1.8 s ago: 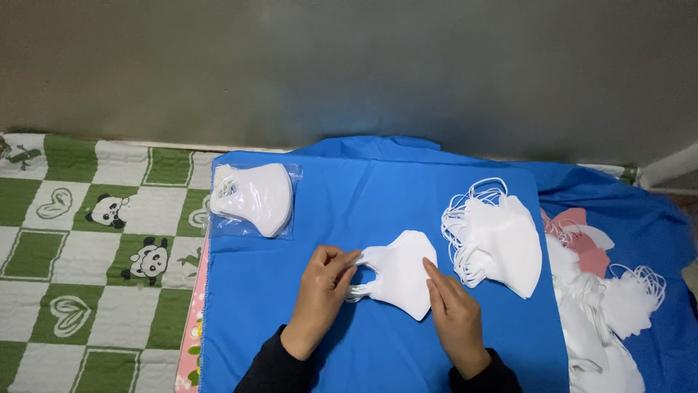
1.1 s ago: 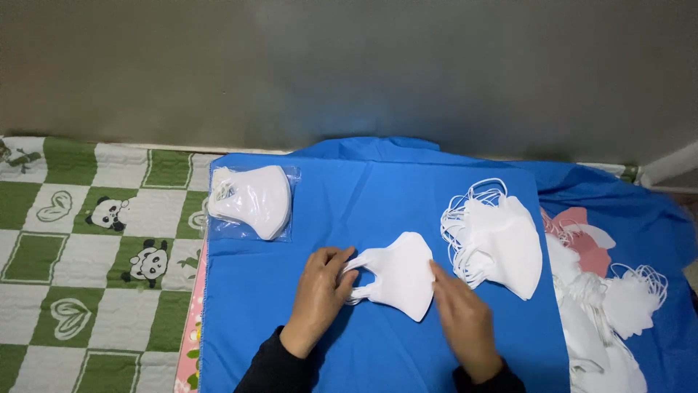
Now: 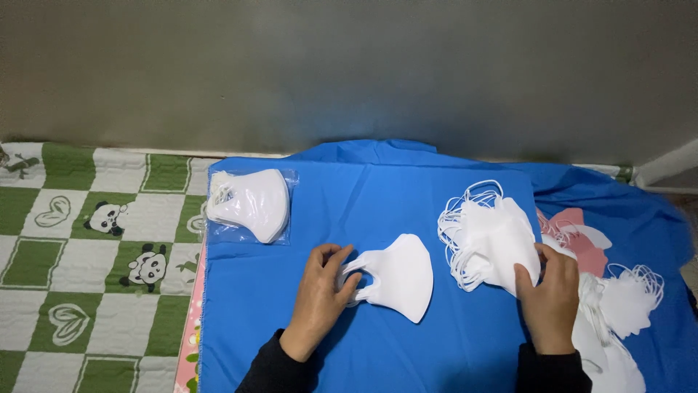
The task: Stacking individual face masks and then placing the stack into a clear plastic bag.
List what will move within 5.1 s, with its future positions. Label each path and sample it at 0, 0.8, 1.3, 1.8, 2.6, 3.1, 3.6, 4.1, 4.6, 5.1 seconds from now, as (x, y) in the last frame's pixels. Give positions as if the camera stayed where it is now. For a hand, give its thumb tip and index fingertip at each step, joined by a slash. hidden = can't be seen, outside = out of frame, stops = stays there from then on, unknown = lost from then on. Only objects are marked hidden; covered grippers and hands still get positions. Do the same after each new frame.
white face mask: (505, 251) (424, 301) (400, 278) (398, 277) (400, 277) (400, 277) (400, 277) (400, 277) hidden hidden
white face mask: hidden (504, 249) (504, 249) (504, 249) (504, 249) (507, 251) (507, 252) (517, 256) (415, 283) (399, 278)
left hand: (359, 280)/(351, 250) (384, 313)/(380, 260) (351, 271)/(356, 256) (348, 275)/(349, 254) (359, 278)/(350, 251) (359, 279)/(349, 251) (360, 280)/(350, 251) (370, 280)/(362, 247) (366, 289)/(369, 259) (351, 277)/(355, 256)
right hand: (519, 270)/(540, 247) (471, 314)/(475, 293) (430, 287)/(433, 257) (432, 289)/(421, 262) (517, 270)/(548, 247) (515, 270)/(548, 246) (522, 270)/(552, 244) (550, 294)/(558, 284) (446, 307)/(460, 267) (427, 295)/(429, 267)

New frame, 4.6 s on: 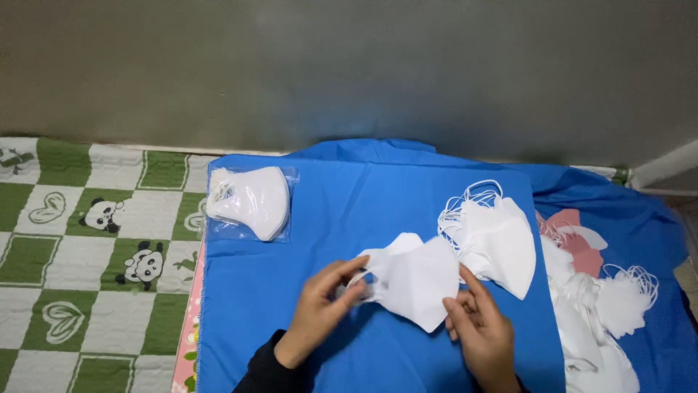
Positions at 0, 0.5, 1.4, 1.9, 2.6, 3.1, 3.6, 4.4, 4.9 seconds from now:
white face mask: (417, 283) (400, 278) (400, 276) (400, 276) (400, 276) hidden hidden hidden hidden
white face mask: (503, 248) (503, 248) (503, 248) (505, 251) (502, 267) (416, 285) (403, 277) stops
left hand: (368, 289)/(370, 259) (352, 276)/(355, 255) (359, 276)/(351, 248) (358, 274)/(350, 247) (371, 282)/(365, 248) (363, 279)/(366, 256) (356, 273)/(360, 253) (359, 280)/(354, 253) (361, 277)/(354, 250)
right hand: (446, 308)/(460, 267) (427, 295)/(429, 267) (518, 270)/(542, 249) (514, 268)/(541, 245) (545, 290)/(549, 281) (446, 304)/(459, 271) (430, 287)/(428, 260) (477, 277)/(480, 253) (513, 271)/(545, 248)

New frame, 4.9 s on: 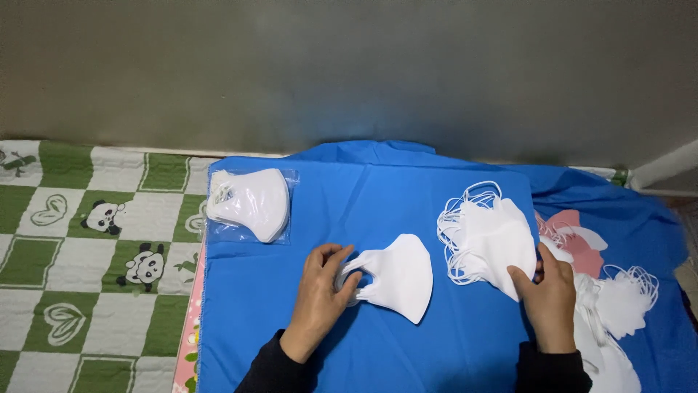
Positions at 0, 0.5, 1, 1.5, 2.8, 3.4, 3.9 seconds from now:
white face mask: (503, 251) (502, 255) (481, 282) (409, 278) (398, 276) stops
white face mask: hidden hidden (499, 249) (499, 249) (499, 249) (502, 254) (473, 291)
left hand: (359, 278)/(352, 251) (361, 278)/(353, 250) (383, 303)/(374, 250) (353, 271)/(358, 253) (355, 277)/(349, 250) (363, 278)/(350, 241) (374, 299)/(364, 243)
right hand: (511, 270)/(543, 248) (523, 274)/(538, 251) (519, 319)/(516, 299) (437, 296)/(450, 261) (440, 290)/(442, 261) (512, 275)/(549, 251) (507, 314)/(507, 298)

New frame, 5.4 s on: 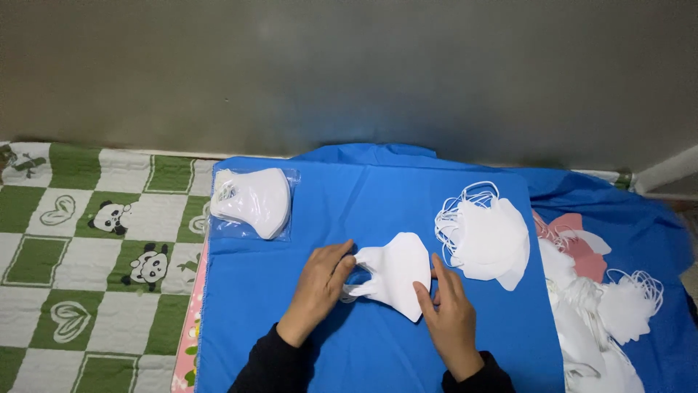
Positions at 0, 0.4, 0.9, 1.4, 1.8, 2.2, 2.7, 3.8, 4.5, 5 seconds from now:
stack of white face masks: (395, 276) (397, 277) (406, 302) (396, 309) (399, 309) (398, 310) (397, 299) stops
left hand: (354, 260)/(352, 244) (397, 277)/(377, 244) (384, 301)/(387, 283) (386, 321)/(391, 282) (392, 318)/(394, 289) (384, 332)/(384, 292) (354, 301)/(354, 286) (352, 273)/(345, 265) stops
right hand: (416, 287)/(436, 256) (415, 286)/(435, 255) (409, 323)/(435, 266) (402, 325)/(421, 277) (394, 332)/(424, 278) (411, 321)/(418, 290) (414, 297)/(438, 265) (647, 385)/(656, 355) (647, 382)/(643, 351) unknown

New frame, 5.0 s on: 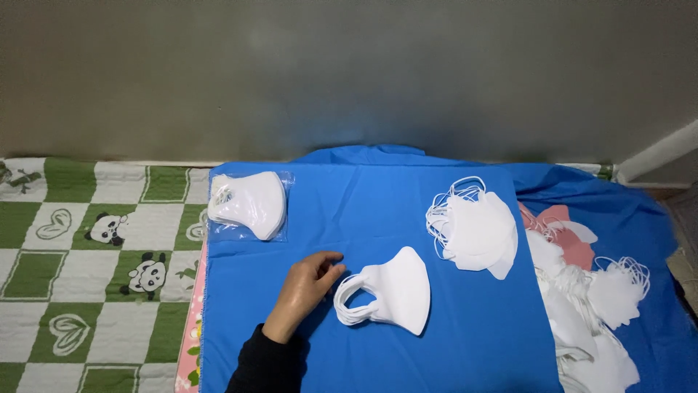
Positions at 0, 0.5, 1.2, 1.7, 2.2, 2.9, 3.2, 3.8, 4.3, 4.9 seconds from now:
stack of white face masks: (394, 290) (394, 290) (394, 290) (394, 290) (394, 290) (394, 290) (391, 292) (401, 294) (361, 342) (375, 277)
clear plastic bag: hidden (649, 375) (387, 216) (396, 202) (373, 188) (368, 202) (372, 202) (372, 210) (379, 228) (382, 219)
left hand: (343, 270)/(340, 260) (339, 260)/(338, 248) (335, 231)/(336, 209) (339, 235)/(330, 206) (314, 229)/(311, 221) (355, 235)/(358, 223) (359, 239)/(360, 211) (355, 236)/(357, 222) (362, 252)/(365, 242) (364, 250)/(366, 241)

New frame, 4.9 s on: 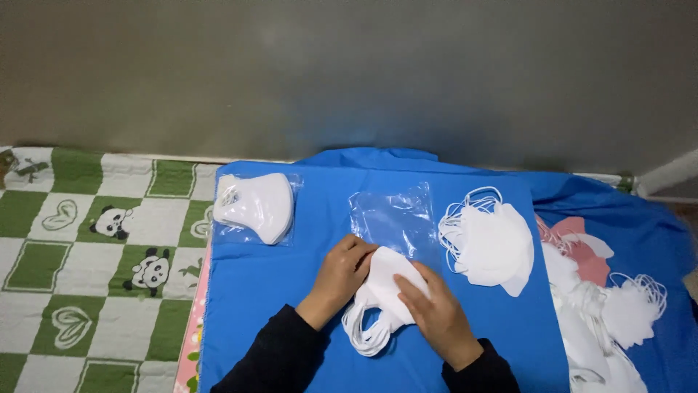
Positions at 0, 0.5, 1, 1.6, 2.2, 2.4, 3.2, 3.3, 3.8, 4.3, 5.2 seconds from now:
stack of white face masks: (388, 289) (394, 296) (399, 291) (399, 291) (397, 280) (398, 278) (407, 252) (409, 248) (410, 235) (408, 238) (404, 234)
clear plastic bag: (394, 226) (393, 223) (383, 221) (384, 220) (396, 216) stops
left hand: (374, 257)/(377, 248) (373, 256)/(371, 249) (372, 261)/(373, 254) (371, 258)/(369, 252) (370, 259)/(365, 252) (368, 260)/(365, 253) (369, 273)/(366, 261) (369, 273)/(366, 260) (374, 278)/(372, 267) (372, 269)/(369, 261) (389, 263)/(387, 253)
right hand: (402, 299)/(397, 276) (410, 304)/(396, 282) (399, 337)/(399, 283) (429, 330)/(398, 285) (424, 315)/(399, 274) (413, 310)/(389, 277) (410, 285)/(387, 244) (402, 277)/(385, 239) (400, 260)/(377, 225) (408, 267)/(379, 234) (408, 262)/(421, 238)

